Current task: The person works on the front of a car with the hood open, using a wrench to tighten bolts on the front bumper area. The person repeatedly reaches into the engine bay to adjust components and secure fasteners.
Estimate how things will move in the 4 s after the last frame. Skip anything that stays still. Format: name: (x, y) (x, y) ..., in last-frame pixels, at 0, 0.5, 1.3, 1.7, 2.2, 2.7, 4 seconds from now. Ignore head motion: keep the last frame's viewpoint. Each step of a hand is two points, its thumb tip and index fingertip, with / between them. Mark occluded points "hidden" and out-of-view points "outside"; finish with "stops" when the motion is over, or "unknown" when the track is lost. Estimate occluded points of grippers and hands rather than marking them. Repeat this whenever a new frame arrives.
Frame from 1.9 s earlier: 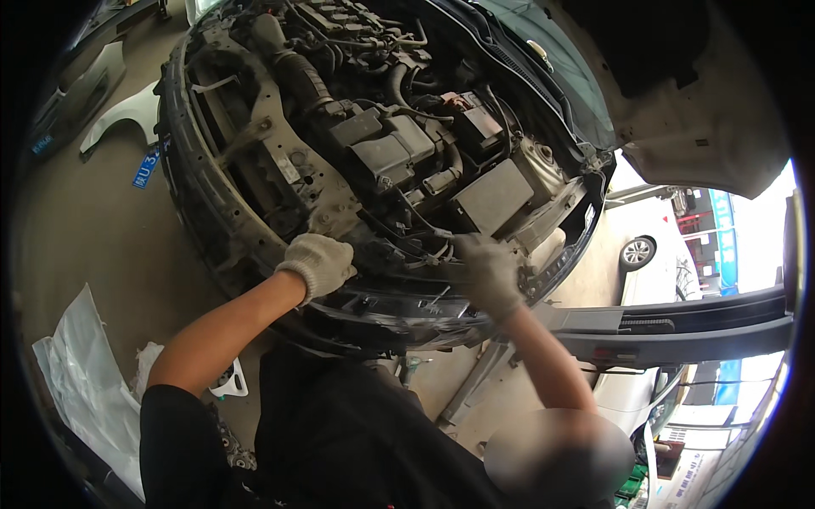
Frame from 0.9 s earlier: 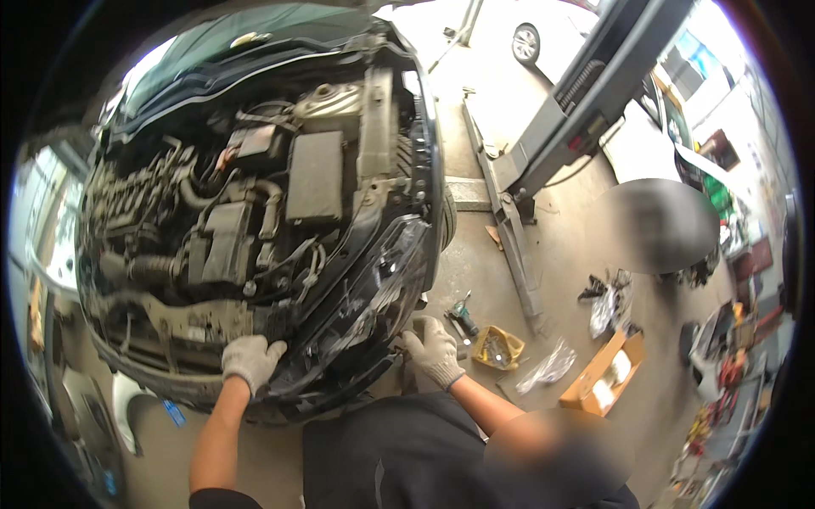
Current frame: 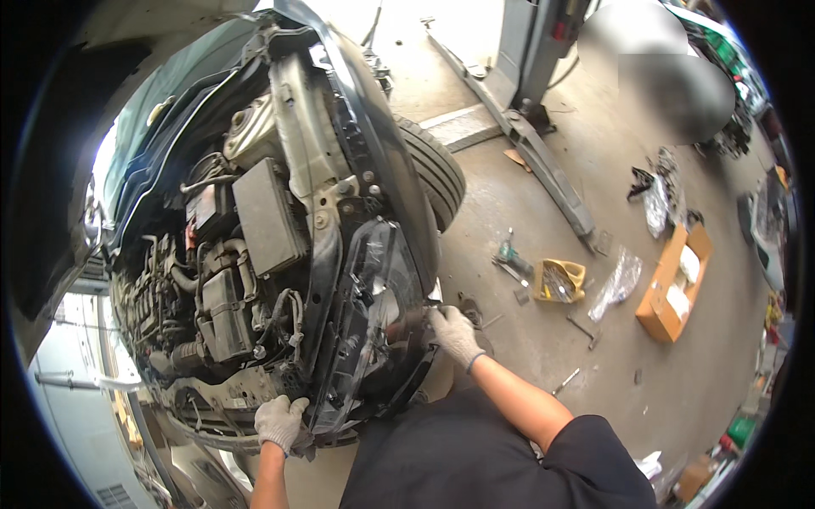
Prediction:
headlight assembly: (367, 324) (357, 323) (357, 325) (332, 330) (298, 349) (314, 351) (418, 322)
left hand: (305, 403)/(288, 416) (295, 401)/(278, 415) (293, 403)/(275, 416) (286, 402)/(270, 416) (271, 407)/(263, 423) (283, 412)/(271, 425) (315, 399)/(312, 409)
right hand: (430, 311)/(438, 314) (418, 322)/(425, 316) (424, 320)/(433, 315) (432, 293)/(422, 274) (404, 281)/(398, 269) (420, 269)/(407, 273) (454, 254)/(445, 257)

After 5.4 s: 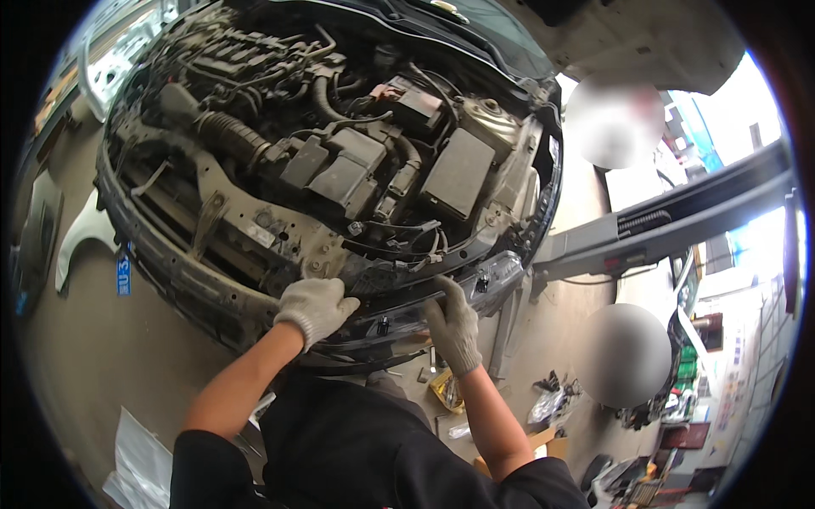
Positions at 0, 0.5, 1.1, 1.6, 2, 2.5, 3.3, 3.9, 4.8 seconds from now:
folding utility knife: hidden hidden hidden hidden hidden (452, 397) (473, 403) (468, 378) (477, 354)
headlight assembly: (418, 309) (435, 306) stops
left hand: (355, 302)/(336, 302) (382, 364)/(390, 362) (428, 392)/(437, 387) (397, 412)/(400, 409) (366, 412)/(367, 414) (385, 404)/(380, 402) (470, 422)/(450, 423) (470, 400)/(447, 406) (471, 368)/(459, 371)
right hand: (431, 304)/(440, 283) (390, 389)/(399, 374) (438, 405)/(441, 388) (444, 440)/(440, 442) (446, 414)/(446, 416) (445, 397)/(443, 397) (482, 394)/(478, 399) (480, 368)/(481, 364) (490, 327)/(482, 346)

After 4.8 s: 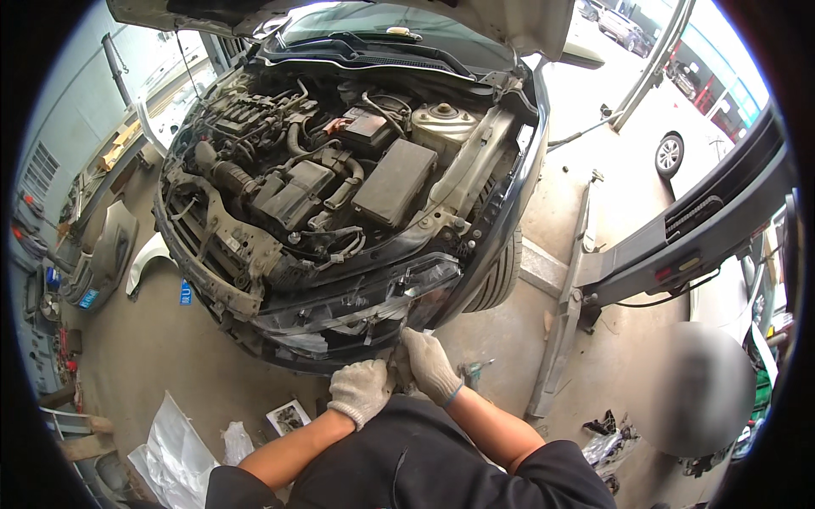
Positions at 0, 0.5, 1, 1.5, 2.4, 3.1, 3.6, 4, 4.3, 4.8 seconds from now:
folding utility knife: (395, 360) (324, 290) (290, 246) (284, 245) (284, 246) (286, 246) (282, 291) (269, 292) (316, 289) (392, 305)
left hand: (390, 376)/(377, 376) (327, 328)/(316, 342) (293, 270)/(291, 286) (285, 270)/(286, 286) (284, 273)/(285, 289) (287, 273)/(291, 287) (284, 305)/(299, 314) (269, 299)/(289, 302) (316, 330)/(325, 331) (347, 349)/(353, 352)
right hand: (406, 332)/(399, 353) (447, 244)/(457, 254) (472, 241)/(478, 240) (464, 239)/(469, 237) (465, 241)/(468, 236) (465, 234)/(466, 230) (326, 321)/(322, 308) (277, 344)/(273, 333) (303, 298)/(315, 286) (386, 290)/(387, 283)

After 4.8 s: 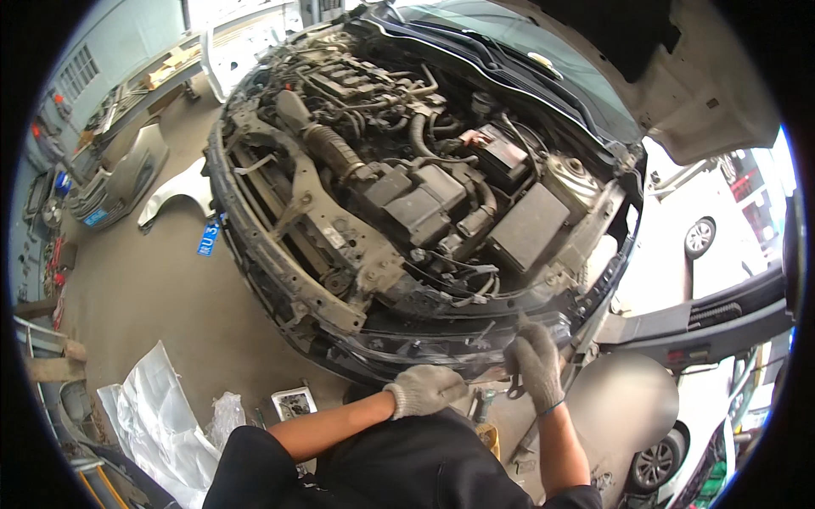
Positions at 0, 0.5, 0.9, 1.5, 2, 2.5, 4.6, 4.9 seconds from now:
folding utility knife: (520, 356) (540, 364) (513, 346) (546, 366) (588, 310) (601, 322) (585, 325) (582, 337)
headlight assembly: (458, 346) (458, 346) (458, 346) (458, 346) (492, 352) (504, 357) (509, 371) (505, 375)
left hand: (464, 390)/(459, 389) (515, 386)/(512, 380) (504, 389)/(489, 385) (527, 380)/(514, 370) (533, 323)/(520, 320) (528, 327)/(523, 327) (531, 335)/(529, 336) (528, 339)/(526, 338)
right hand: (519, 342)/(517, 334) (541, 342)/(542, 329) (504, 355)/(515, 357) (552, 332)/(551, 326) (581, 304)/(577, 299) (577, 306)/(582, 306) (568, 312)/(570, 316) (566, 313)/(563, 321)

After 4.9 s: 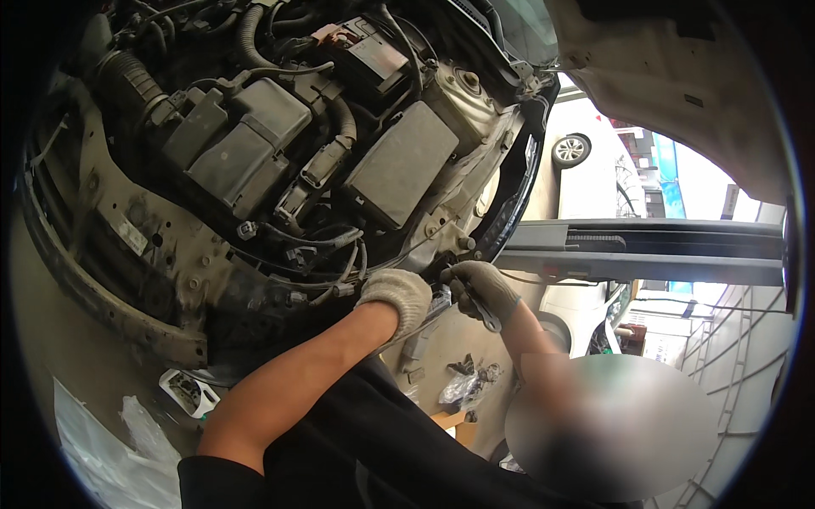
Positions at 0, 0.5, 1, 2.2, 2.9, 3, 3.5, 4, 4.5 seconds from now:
folding utility knife: (475, 302) (491, 301) (485, 302) (487, 313) (480, 309) (483, 311) (464, 279) (511, 310) (494, 309)
right hand: (452, 271)/(450, 282) (460, 270)/(467, 275) (460, 285)/(461, 292) (456, 277)/(461, 280) (451, 277)/(454, 285) (451, 275)/(455, 283) (463, 280)/(464, 276) (468, 274)/(475, 271) (461, 277)/(465, 283)

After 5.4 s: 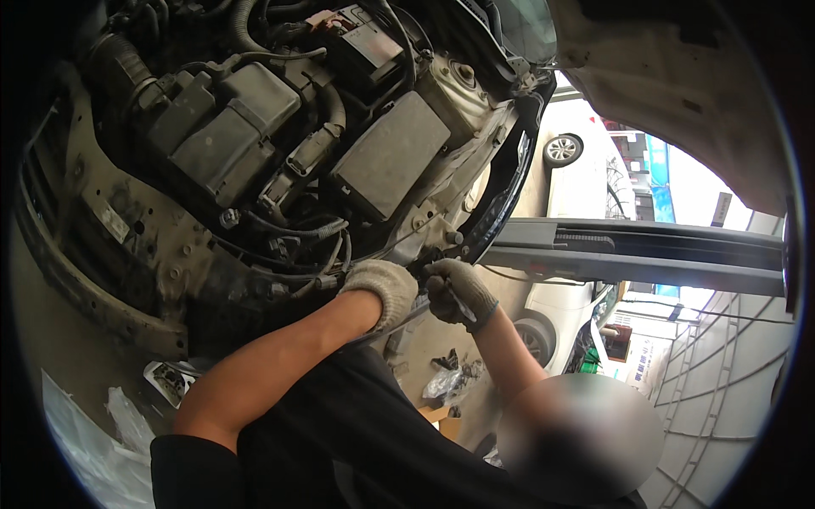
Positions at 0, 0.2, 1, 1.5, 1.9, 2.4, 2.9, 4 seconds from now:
folding utility knife: (456, 299) (448, 295) (462, 309) (463, 312) (459, 307) (460, 308) (475, 312) (482, 304)
right hand: (431, 265)/(437, 276) (437, 261)/(443, 272) (438, 280)/(433, 277) (438, 284)/(427, 282) (437, 276)/(434, 277) (435, 283)/(433, 283) (438, 277)/(447, 278) (445, 271)/(452, 274)

